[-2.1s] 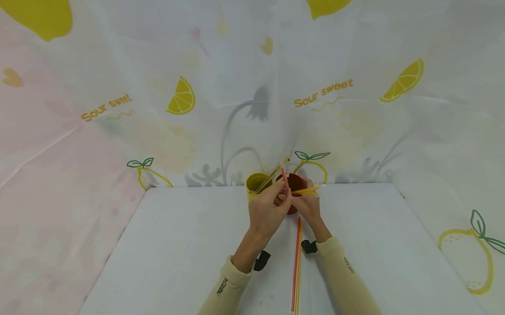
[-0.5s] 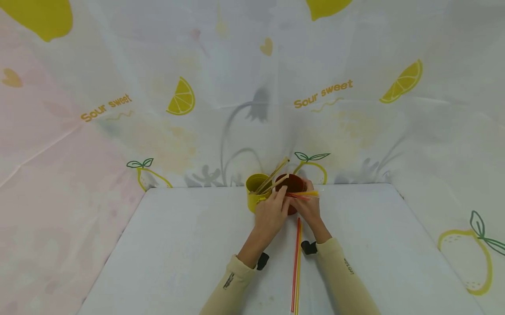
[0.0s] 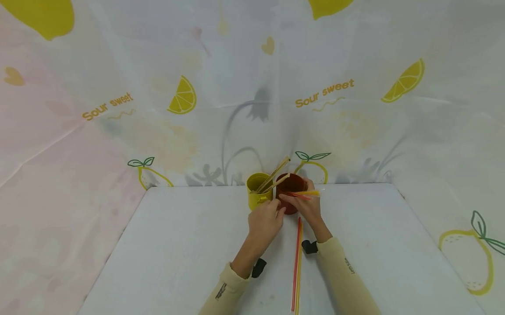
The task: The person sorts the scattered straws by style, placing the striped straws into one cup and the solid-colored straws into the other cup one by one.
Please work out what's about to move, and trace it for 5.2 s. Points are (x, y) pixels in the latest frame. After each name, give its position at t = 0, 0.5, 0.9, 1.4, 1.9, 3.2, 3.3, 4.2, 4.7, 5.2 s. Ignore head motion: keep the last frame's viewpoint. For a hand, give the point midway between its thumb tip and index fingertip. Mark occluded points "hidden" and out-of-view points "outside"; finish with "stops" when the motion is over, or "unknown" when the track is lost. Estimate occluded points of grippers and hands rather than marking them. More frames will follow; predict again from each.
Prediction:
red straw: (297, 264) (297, 264) (297, 264) (297, 264) (296, 263) (282, 261) (280, 260) (259, 247) (262, 233) (273, 202)
left hand: (279, 211) (281, 241) (285, 251) (289, 259) (291, 261) (282, 254) (281, 254) (261, 246) (259, 236) (269, 204)

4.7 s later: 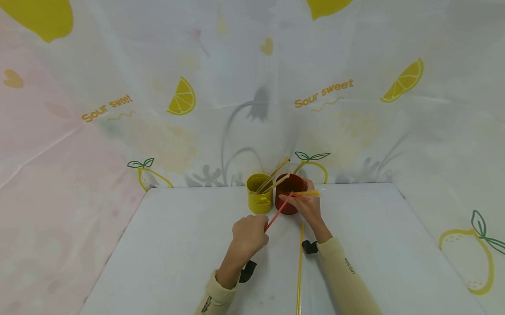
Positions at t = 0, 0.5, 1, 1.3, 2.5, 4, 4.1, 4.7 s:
red straw: (262, 234) (273, 202) (277, 185) (278, 186) (291, 193) stops
left hand: (259, 236) (269, 204) (274, 184) (273, 184) (287, 194) (282, 211) (282, 217) (290, 253)

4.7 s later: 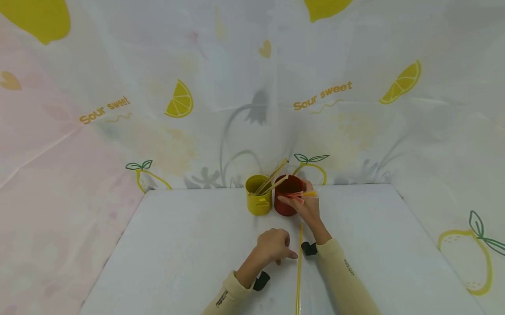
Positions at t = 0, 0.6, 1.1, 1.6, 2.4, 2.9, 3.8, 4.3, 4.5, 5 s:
yellow straw: (299, 270) (299, 269) (294, 269) (282, 264) (257, 252) (262, 231) (278, 186) (285, 191) (288, 192) (290, 192)
left hand: (288, 255) (297, 268) (290, 267) (283, 261) (261, 251) (260, 232) (272, 182) (282, 191) (285, 194) (284, 196)

